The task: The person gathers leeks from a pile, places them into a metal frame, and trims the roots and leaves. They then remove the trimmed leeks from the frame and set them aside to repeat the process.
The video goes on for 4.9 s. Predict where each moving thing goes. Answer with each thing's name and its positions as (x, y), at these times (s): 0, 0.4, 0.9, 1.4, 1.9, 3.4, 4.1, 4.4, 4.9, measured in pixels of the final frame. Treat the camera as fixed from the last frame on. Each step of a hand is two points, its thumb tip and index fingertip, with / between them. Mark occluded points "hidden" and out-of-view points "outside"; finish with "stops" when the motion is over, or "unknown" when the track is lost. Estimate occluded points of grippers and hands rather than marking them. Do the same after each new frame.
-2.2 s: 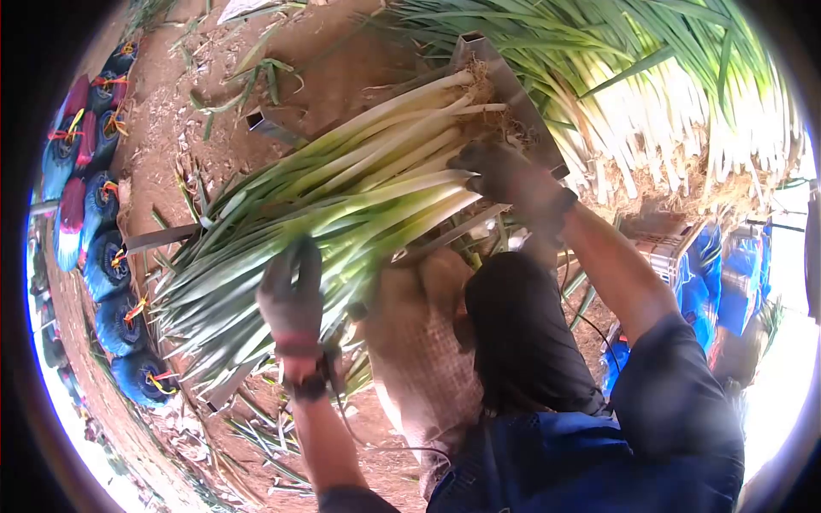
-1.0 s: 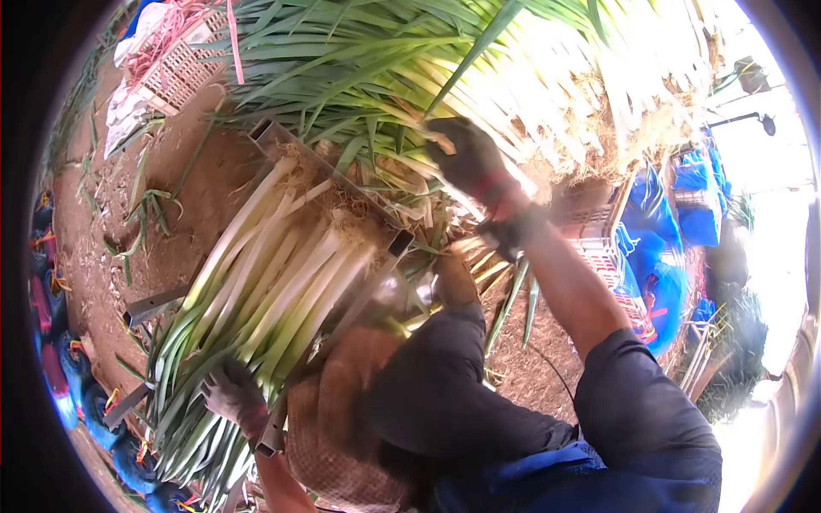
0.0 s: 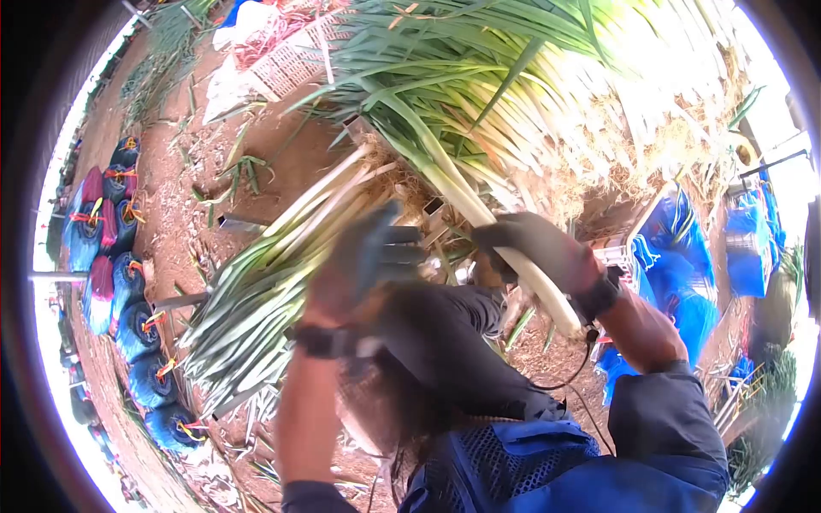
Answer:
bunch of leeks: (443, 173) (459, 220) (358, 269) (277, 305) (298, 303) (307, 309) (313, 284) (321, 283) (313, 282)
left hand: (386, 209)/(400, 214) (478, 221)/(488, 219) (249, 246)/(286, 195) (219, 356)/(228, 330) (278, 337)/(291, 337) (240, 445)/(235, 441) (298, 306)/(290, 290) (297, 312)/(296, 300) (297, 300)/(295, 291)
right hand: (491, 265)/(474, 240) (535, 381)/(548, 361) (573, 387)/(573, 340) (373, 232)/(349, 220) (384, 246)/(362, 232) (380, 244)/(355, 230) (391, 240)/(377, 233) (391, 243)/(377, 236) (379, 238)/(373, 231)

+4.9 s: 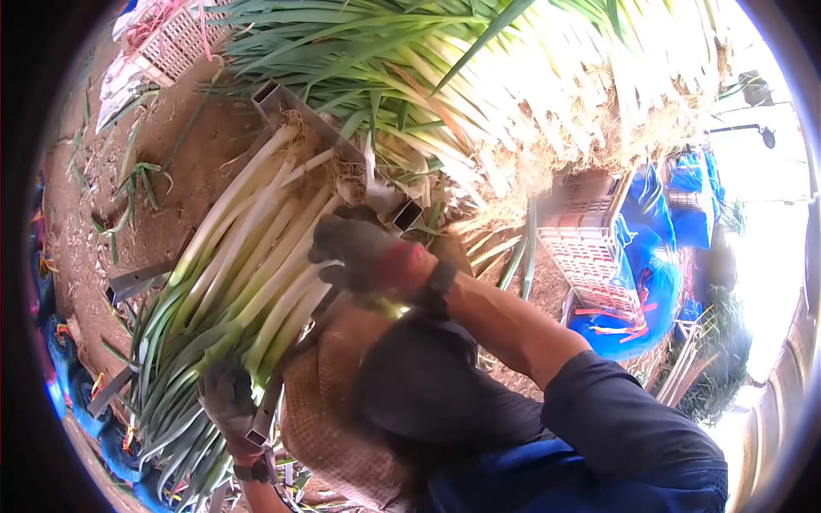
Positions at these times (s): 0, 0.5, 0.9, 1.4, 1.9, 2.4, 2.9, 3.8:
bunch of leeks: hidden hidden (415, 67) (402, 80) (411, 79) (437, 134) (609, 312) (131, 458)
left hand: (240, 374)/(235, 365) (241, 375)/(237, 366) (235, 367)/(235, 362) (233, 367)/(233, 365) (246, 370)/(224, 343) (204, 377)/(186, 349) (588, 320)/(579, 303) unknown
right hand: (329, 270)/(318, 259) (402, 191)/(391, 168) (461, 132)/(481, 99) (443, 147)/(455, 123) (448, 139)/(457, 122) (478, 230)/(479, 208) (627, 413)/(615, 375) (300, 271)/(235, 218)

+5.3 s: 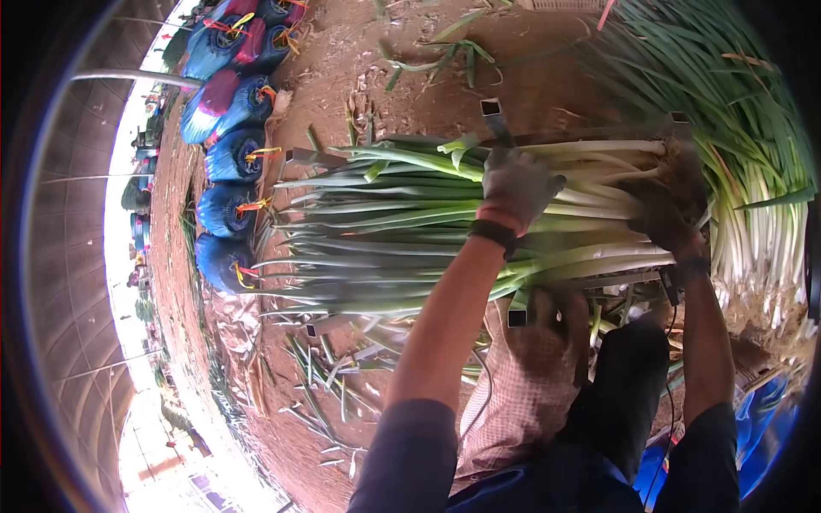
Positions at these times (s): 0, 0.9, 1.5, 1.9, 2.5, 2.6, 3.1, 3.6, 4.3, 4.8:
bunch of leeks: (481, 180) (561, 190) (576, 193) (576, 193) hidden hidden hidden hidden hidden hidden
bunch of leeks: hidden hidden (722, 201) (720, 206) (724, 217) (727, 233) (741, 339) (713, 379) (708, 366) (700, 363)
left hand: (562, 184)/(544, 177) (541, 210)/(535, 185) (546, 207)/(539, 183) (545, 206)/(540, 183) (539, 207)/(535, 183) (538, 204)/(533, 183) (760, 357)/(743, 337) (733, 402)/(738, 378) (727, 393)/(732, 365) (726, 381)/(728, 360)
right hand: (634, 223)/(626, 186) (633, 206)/(628, 186) (724, 241)/(744, 228) (734, 249)/(740, 236) (728, 260)/(734, 253) (735, 276)/(737, 268) (722, 426)/(727, 411) (736, 418)/(747, 397) (754, 364)/(748, 356) (686, 474)/(689, 464)

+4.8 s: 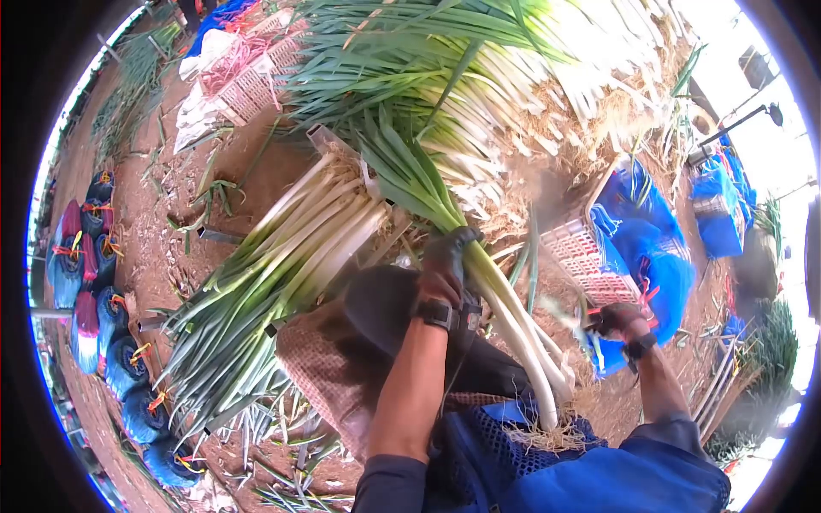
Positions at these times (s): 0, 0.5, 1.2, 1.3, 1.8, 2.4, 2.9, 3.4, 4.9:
bunch of leeks: (464, 244) (432, 152) (260, 264) (257, 257) (265, 251) (259, 253) (259, 253) (259, 253) hidden
bunch of leeks: hidden hidden hidden hidden hidden (425, 147) (410, 148) (427, 177) (293, 190)
left hand: (471, 228)/(463, 216) (409, 134)/(404, 113) (232, 299)/(231, 293) (236, 259)/(228, 250) (256, 247)/(252, 248) (255, 245)/(252, 245) (253, 248)/(250, 248) (375, 185)/(384, 196) (147, 238)/(175, 174)
right hand: (594, 313)/(587, 304) (529, 323)/(504, 290) (308, 208)/(290, 195) (308, 208)/(289, 197) (303, 215)/(295, 193) (461, 162)/(466, 155) (426, 179)/(435, 173) (437, 218)/(444, 221) (477, 248)/(439, 196)

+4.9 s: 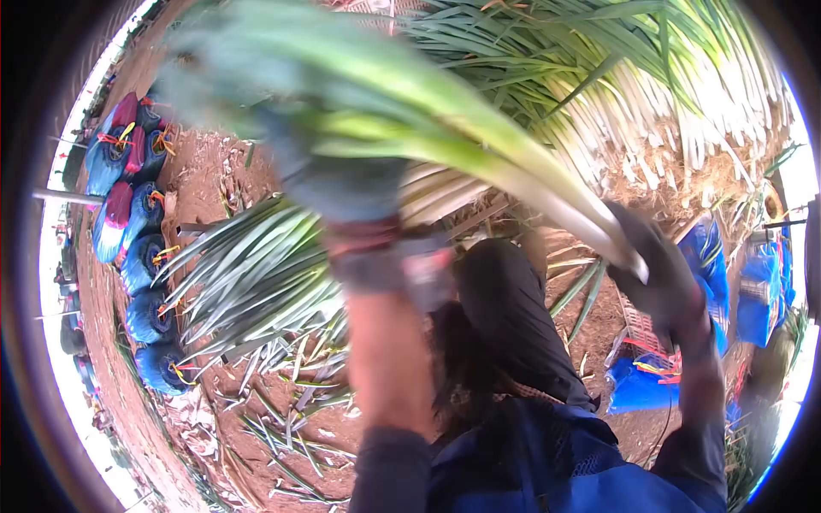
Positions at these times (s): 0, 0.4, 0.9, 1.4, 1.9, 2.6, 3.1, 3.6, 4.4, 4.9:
bunch of leeks: (449, 135) (353, 211) (361, 217) (361, 217) (361, 217) (361, 217) hidden hidden hidden hidden
bunch of leeks: hidden hidden hidden (543, 142) (534, 138) (539, 143) (561, 182) (592, 242) (275, 178) (313, 162)
left hand: (253, 127)/(317, 61) (293, 270)/(307, 266) (355, 201)/(336, 177) (356, 200)/(332, 180) (356, 199)/(334, 178) (343, 203)/(330, 179) (572, 191)/(547, 209) (595, 234)/(592, 236) (125, 281)/(129, 244) (270, 177)/(263, 169)
right hand: (617, 265)/(609, 205) (440, 175)/(408, 171) (526, 150)/(523, 138) (559, 176)/(563, 172) (551, 170)/(552, 167) (554, 160)/(551, 165) (583, 240)/(571, 246) (628, 338)/(610, 323) (435, 140)/(408, 100) (395, 138)/(379, 123)

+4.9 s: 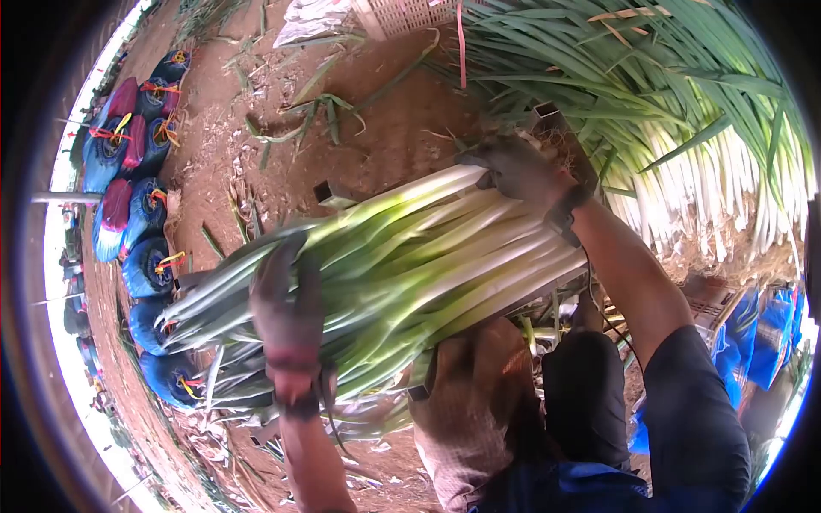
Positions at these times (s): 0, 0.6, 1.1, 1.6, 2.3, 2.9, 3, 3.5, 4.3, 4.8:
bunch of leeks: hidden hidden (593, 196) (587, 196) (637, 204) (667, 329) (665, 330) (677, 343) (639, 455) (419, 332)
left hand: (307, 260)/(294, 241) (331, 229)/(329, 218) (324, 228)/(315, 220) (312, 231)/(301, 222) (310, 238)/(303, 221) (665, 347)/(665, 349) (658, 352)/(656, 352) (684, 357)/(669, 358) unknown
right hand: (480, 185)/(459, 159) (538, 170)/(526, 153) (621, 236)/(627, 228) (615, 231)/(623, 221) (653, 262)/(647, 259) (669, 399)/(661, 390) (676, 405)/(668, 397) (670, 436)/(665, 414) (700, 382)/(704, 332) (563, 276)/(538, 247)

